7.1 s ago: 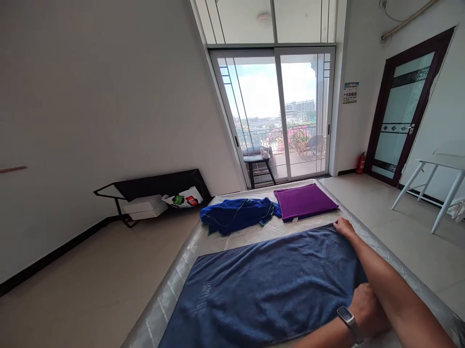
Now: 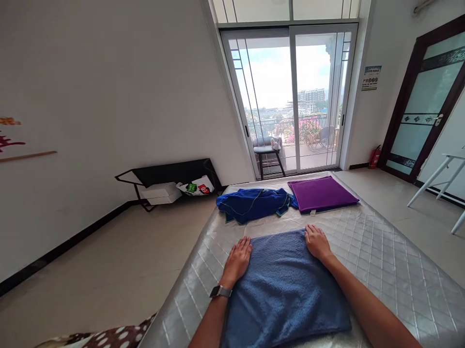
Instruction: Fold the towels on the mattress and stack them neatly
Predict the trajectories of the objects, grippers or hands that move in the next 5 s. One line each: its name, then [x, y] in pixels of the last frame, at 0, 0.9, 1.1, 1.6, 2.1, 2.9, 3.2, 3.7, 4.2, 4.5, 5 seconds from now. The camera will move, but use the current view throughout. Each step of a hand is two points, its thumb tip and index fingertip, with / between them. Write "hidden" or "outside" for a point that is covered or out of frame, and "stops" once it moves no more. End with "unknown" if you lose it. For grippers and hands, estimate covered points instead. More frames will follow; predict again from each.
gray-blue towel: [286, 286] [287, 274] [291, 272] [291, 272] [286, 275] [286, 276] [285, 275] [286, 274] [285, 274] stops
left hand: [247, 249]/[250, 239] [250, 240]/[252, 230] [266, 235]/[267, 225] [280, 240]/[276, 230] [260, 243]/[255, 232] [259, 244]/[253, 234] [267, 238]/[259, 231] [278, 247]/[271, 236] [256, 251]/[247, 241] [262, 251]/[255, 240] [280, 279]/[273, 260]
right hand: [305, 233]/[304, 226] [313, 221]/[309, 218] [311, 221]/[308, 218] [311, 221]/[306, 218] [310, 222]/[306, 218] [299, 233]/[302, 222] [299, 233]/[302, 222] [300, 232]/[302, 222] [303, 240]/[304, 229] [306, 254]/[306, 239] [306, 253]/[306, 239]

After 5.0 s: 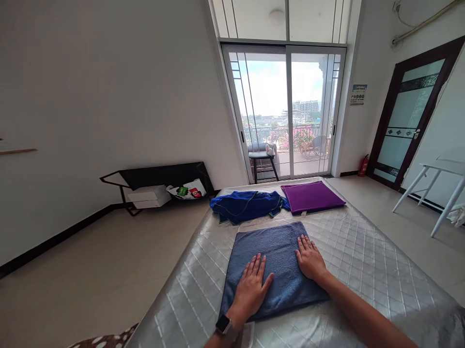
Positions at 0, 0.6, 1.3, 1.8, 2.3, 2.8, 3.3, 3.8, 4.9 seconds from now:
left hand: [271, 275]/[265, 258] [261, 289]/[256, 271] [238, 317]/[239, 294] [283, 286]/[282, 271] [234, 321]/[239, 299] [251, 296]/[256, 286] [285, 262]/[282, 248] [253, 275]/[242, 260] [248, 276]/[239, 263]
right hand: [296, 250]/[297, 238] [300, 283]/[300, 263] [298, 285]/[299, 264] [298, 286]/[299, 264] [298, 286]/[298, 264] [292, 265]/[293, 248] [289, 256]/[292, 240] [288, 255]/[292, 240] [286, 231]/[290, 222]

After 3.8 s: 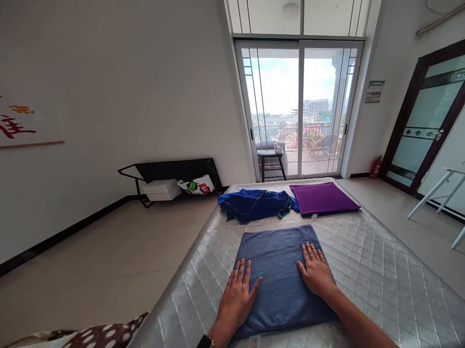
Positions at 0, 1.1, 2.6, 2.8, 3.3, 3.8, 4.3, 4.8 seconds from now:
left hand: [260, 278]/[249, 261] [255, 279]/[245, 263] [259, 236]/[251, 229] [258, 237]/[248, 229] [299, 235]/[294, 228] [256, 237]/[247, 230] [255, 236]/[247, 230] [301, 247]/[294, 237]
right hand: [297, 260]/[302, 244] [295, 234]/[300, 224] [293, 230]/[298, 220] [293, 230]/[297, 220] [295, 232]/[297, 221] [294, 230]/[298, 220] [297, 236]/[301, 225] [297, 236]/[300, 225]

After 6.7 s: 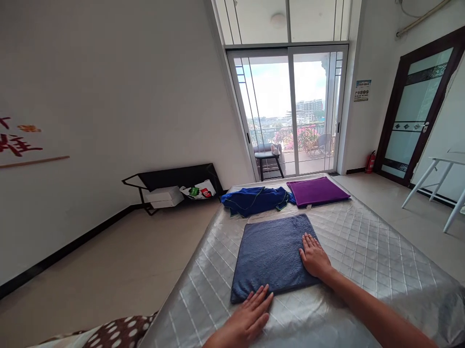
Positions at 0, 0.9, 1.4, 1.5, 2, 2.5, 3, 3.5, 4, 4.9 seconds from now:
left hand: [263, 311]/[274, 292] [269, 281]/[271, 263] [239, 301]/[247, 289] [239, 304]/[246, 296] [240, 305]/[243, 300] [257, 296]/[255, 294] [294, 286]/[296, 291] [294, 288]/[296, 293] [301, 284]/[306, 281] [309, 275]/[307, 254]
right hand: [299, 248]/[301, 235] [296, 270]/[296, 253] [300, 273]/[295, 257] [305, 278]/[297, 267] [320, 281]/[311, 283] [320, 281]/[312, 285] [318, 282]/[312, 285] [319, 285]/[313, 287] [314, 269]/[309, 270] [308, 275]/[304, 256]

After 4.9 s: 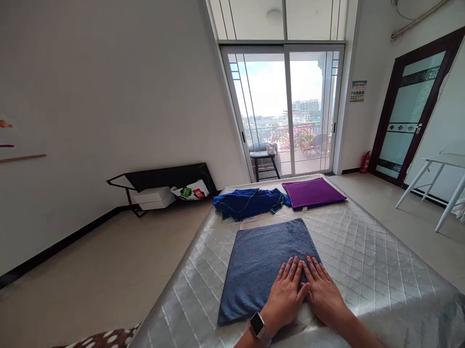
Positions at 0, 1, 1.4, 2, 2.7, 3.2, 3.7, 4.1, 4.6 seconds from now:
left hand: [305, 282]/[303, 260] [248, 287]/[242, 270] [290, 248]/[283, 237] [248, 252]/[240, 243] [264, 244]/[260, 234] [259, 234]/[254, 227] [247, 235]/[241, 229] [249, 232]/[242, 226] [286, 236]/[282, 226]
right hand: [304, 281]/[300, 261] [292, 246]/[295, 234] [292, 246]/[295, 233] [291, 238]/[294, 227] [289, 227]/[292, 218] stops

